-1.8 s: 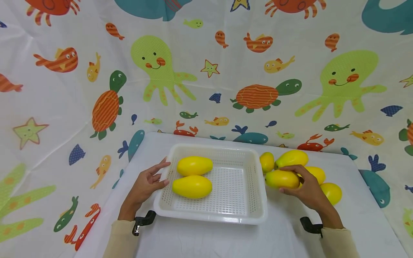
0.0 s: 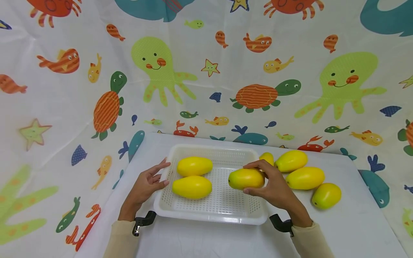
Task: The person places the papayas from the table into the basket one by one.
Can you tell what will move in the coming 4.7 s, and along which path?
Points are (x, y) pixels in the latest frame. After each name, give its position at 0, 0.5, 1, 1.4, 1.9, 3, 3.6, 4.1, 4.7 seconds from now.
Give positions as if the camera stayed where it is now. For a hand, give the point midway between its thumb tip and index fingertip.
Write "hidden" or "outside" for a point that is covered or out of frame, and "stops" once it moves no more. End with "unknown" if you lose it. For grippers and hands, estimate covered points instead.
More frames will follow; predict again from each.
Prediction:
yellow-orange papaya with green tip: (247, 179) (237, 185) (229, 183) (221, 184) (216, 190) (204, 194) (204, 198) (205, 200) (206, 201)
right hand: (241, 179) (231, 185) (221, 183) (214, 186) (210, 192) (198, 195) (200, 199) (204, 200) (206, 200)

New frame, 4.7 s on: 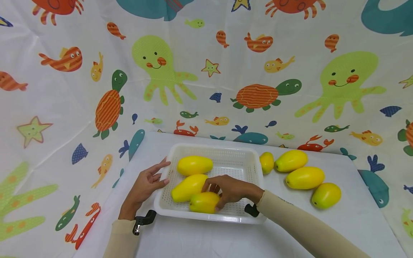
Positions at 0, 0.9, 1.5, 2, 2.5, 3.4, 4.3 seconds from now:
right hand: (205, 202) (208, 201) (210, 191) (217, 170) (235, 152) (262, 142) (261, 155)

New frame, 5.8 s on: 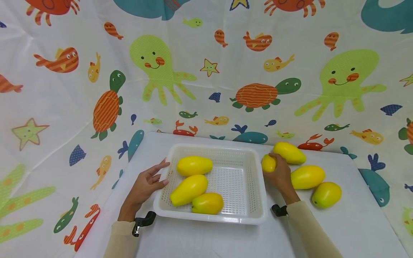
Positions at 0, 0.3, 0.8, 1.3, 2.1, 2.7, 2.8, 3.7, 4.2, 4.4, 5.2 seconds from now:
small yellow papaya: (268, 163) (269, 164) (273, 159) (269, 151) (248, 151) (225, 163) (223, 166) (215, 177) (214, 178) (215, 179) (215, 182)
right hand: (263, 162) (264, 162) (268, 157) (262, 149) (240, 150) (217, 164) (215, 167) (207, 179) (206, 181) stops

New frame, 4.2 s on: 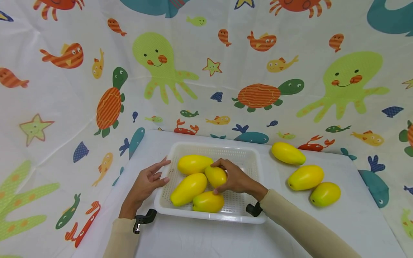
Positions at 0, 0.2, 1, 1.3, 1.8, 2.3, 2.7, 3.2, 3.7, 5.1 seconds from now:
right hand: (208, 180) (207, 180) (208, 182) (212, 183) (218, 183) (216, 182) (219, 172) (231, 157) (252, 138) (280, 145)

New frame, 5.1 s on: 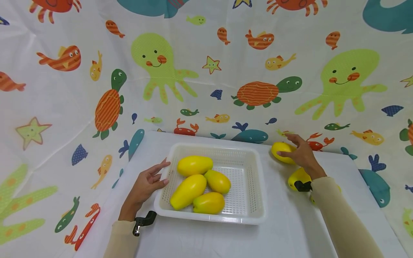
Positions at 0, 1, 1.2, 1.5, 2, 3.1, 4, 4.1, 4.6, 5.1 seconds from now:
large yellow papaya: (287, 153) (284, 155) (282, 156) (281, 155) (278, 146) (256, 140) (234, 152) (232, 153) (227, 159) (228, 163)
right hand: (279, 142) (277, 152) (275, 153) (274, 152) (273, 144) (251, 139) (227, 151) (226, 152) (222, 158) (221, 162)

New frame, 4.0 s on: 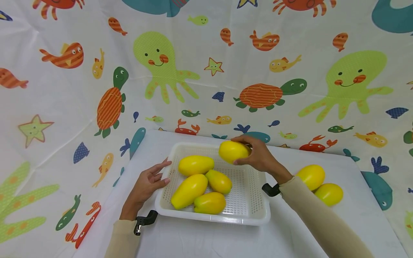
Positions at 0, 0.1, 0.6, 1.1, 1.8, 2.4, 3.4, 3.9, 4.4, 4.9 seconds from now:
large yellow papaya: (235, 153) (233, 154) (229, 159) (229, 164) (230, 166) (231, 167) (234, 169) stops
right hand: (228, 152) (227, 153) (223, 159) (222, 163) (224, 165) (223, 165) (230, 156) (255, 139) (279, 141) (297, 149)

